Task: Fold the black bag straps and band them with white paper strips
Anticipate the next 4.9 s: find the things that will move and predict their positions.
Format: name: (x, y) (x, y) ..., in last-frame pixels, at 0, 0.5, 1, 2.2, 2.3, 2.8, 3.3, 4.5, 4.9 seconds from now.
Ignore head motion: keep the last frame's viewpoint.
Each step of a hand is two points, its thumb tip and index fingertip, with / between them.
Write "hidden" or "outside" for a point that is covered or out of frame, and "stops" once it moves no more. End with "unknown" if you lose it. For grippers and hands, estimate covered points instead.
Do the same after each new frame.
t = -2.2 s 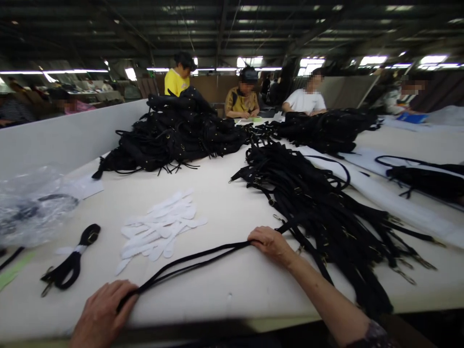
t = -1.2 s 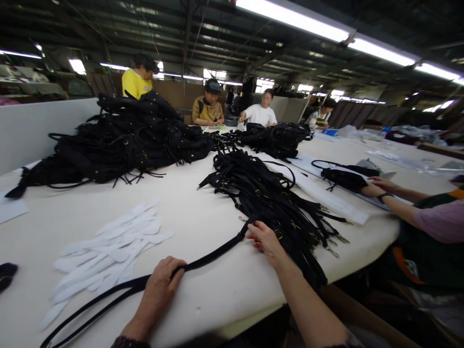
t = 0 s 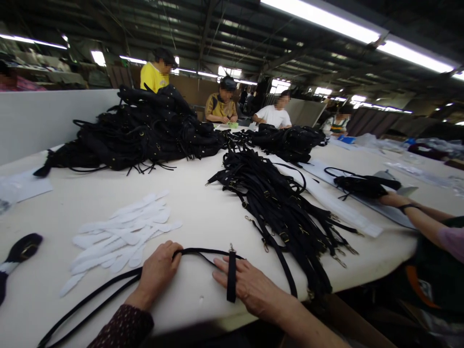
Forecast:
black bag strap with metal clasps: (199, 251) (192, 250) (184, 249) (199, 241) (204, 243) (211, 247) (212, 249) (195, 248) (196, 252)
left hand: (179, 253)/(182, 252) (177, 252)/(182, 251) (176, 250)/(181, 249) (185, 245)/(190, 244) (188, 247)/(192, 246) (188, 249)/(193, 248) (233, 324)/(236, 317) (156, 284)/(158, 288) (160, 277)/(163, 281)
right hand: (240, 285)/(215, 273) (215, 261)/(205, 237) (191, 268)/(185, 264) (219, 261)/(210, 238) (224, 252)/(215, 237) (232, 252)/(230, 252) (232, 250)/(230, 250) (242, 251)/(235, 246) (236, 251)/(228, 243)

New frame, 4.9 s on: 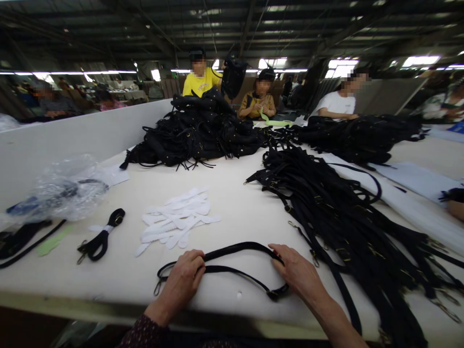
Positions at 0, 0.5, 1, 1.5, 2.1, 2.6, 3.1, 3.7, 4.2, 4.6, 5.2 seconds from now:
black bag strap with metal clasps: (236, 250) (242, 258) (228, 260) (219, 258) (214, 260) (215, 262) (224, 262) (231, 261) (231, 261) (232, 262) (232, 272)
left hand: (204, 265)/(206, 270) (201, 264)/(203, 268) (200, 267)/(202, 272) (192, 261)/(197, 252) (184, 281)/(187, 280) (179, 276)/(180, 279) (206, 279)/(212, 254) (222, 262)/(229, 256) (223, 263)/(228, 259) (222, 264)/(229, 261) (220, 274)/(231, 270)
right hand: (280, 260)/(270, 249) (290, 259)/(283, 258) (246, 271)/(243, 273) (237, 257)/(235, 263) (236, 257)/(235, 261) (241, 262)/(235, 250) (241, 260)/(238, 261) (240, 261)/(236, 259) (248, 262)/(243, 263) (247, 266)/(241, 260) (246, 265)/(239, 266)

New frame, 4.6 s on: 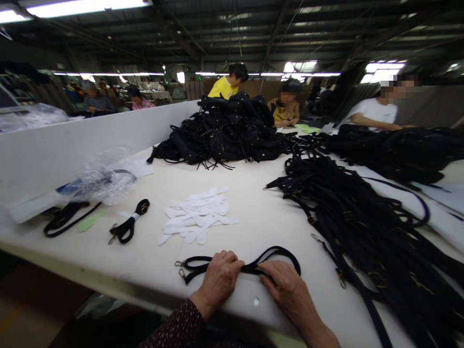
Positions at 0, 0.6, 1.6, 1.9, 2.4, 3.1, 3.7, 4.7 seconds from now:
black bag strap with metal clasps: (249, 268) (248, 278) (232, 268) (232, 271) (234, 270) (231, 264) (231, 265) (221, 266)
left hand: (238, 267)/(245, 266) (236, 278)/(247, 275) (227, 287)/(240, 282) (217, 278)/(222, 279) (222, 270)/(223, 272) (219, 270)/(226, 269) (216, 273)/(233, 256) (207, 254)/(215, 250)
right hand: (265, 274)/(258, 266) (263, 273)/(255, 273) (253, 270)/(243, 257) (249, 271)/(239, 262) (247, 272)/(241, 259) (241, 275)/(237, 272) (242, 272)/(232, 257) (242, 269)/(235, 260)

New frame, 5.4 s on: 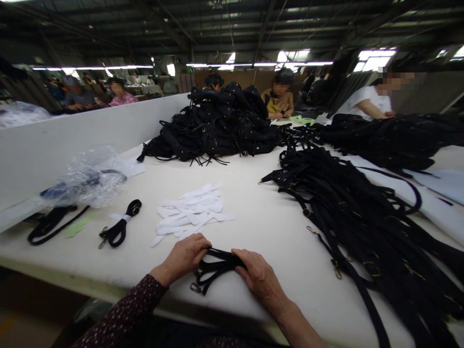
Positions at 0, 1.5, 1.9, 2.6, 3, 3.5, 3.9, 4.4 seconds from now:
black bag strap with metal clasps: (220, 264) (234, 265) (229, 262) (225, 244) (231, 244) (229, 247) (233, 259) (235, 259)
white paper strip: hidden (198, 228) (197, 226) (255, 207) (225, 235) (230, 253) (232, 266) (233, 261)
left hand: (208, 249)/(212, 247) (225, 267)/(226, 263) (224, 266)/(225, 262) (215, 254)/(220, 249) (222, 252)/(215, 227) (223, 256)/(228, 245) (221, 265)/(230, 256) (222, 264)/(233, 258)
right hand: (240, 265)/(233, 252) (227, 236)/(221, 236) (204, 221)/(202, 222) (256, 210)/(255, 212) (238, 251)/(232, 246) (247, 260)/(240, 258) (250, 285)/(229, 272) (241, 267)/(232, 264)

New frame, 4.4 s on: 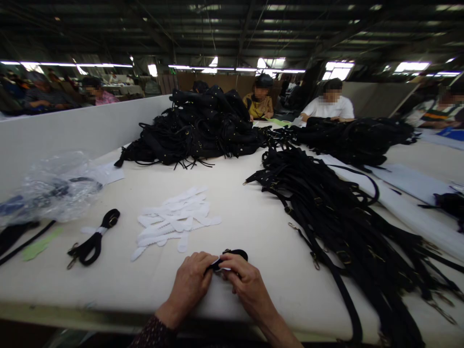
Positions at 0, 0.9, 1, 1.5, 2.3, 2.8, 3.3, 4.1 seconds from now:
black bag strap with metal clasps: (221, 262) (211, 264) stops
white paper strip: (219, 265) (213, 261) (213, 261) (213, 262) (213, 261) stops
left hand: (208, 269)/(219, 261) (206, 267)/(210, 247) (206, 267)/(210, 247) (206, 268)/(212, 248) (206, 269)/(211, 246) (205, 268)/(212, 245) (206, 268)/(204, 238) (206, 267)/(207, 240)
right hand: (227, 270)/(218, 268) (214, 259)/(214, 265) (215, 259)/(215, 267) (217, 261)/(216, 266) (215, 258)/(214, 263) (216, 258)/(212, 258) (213, 248)/(206, 250) (217, 250)/(216, 256)

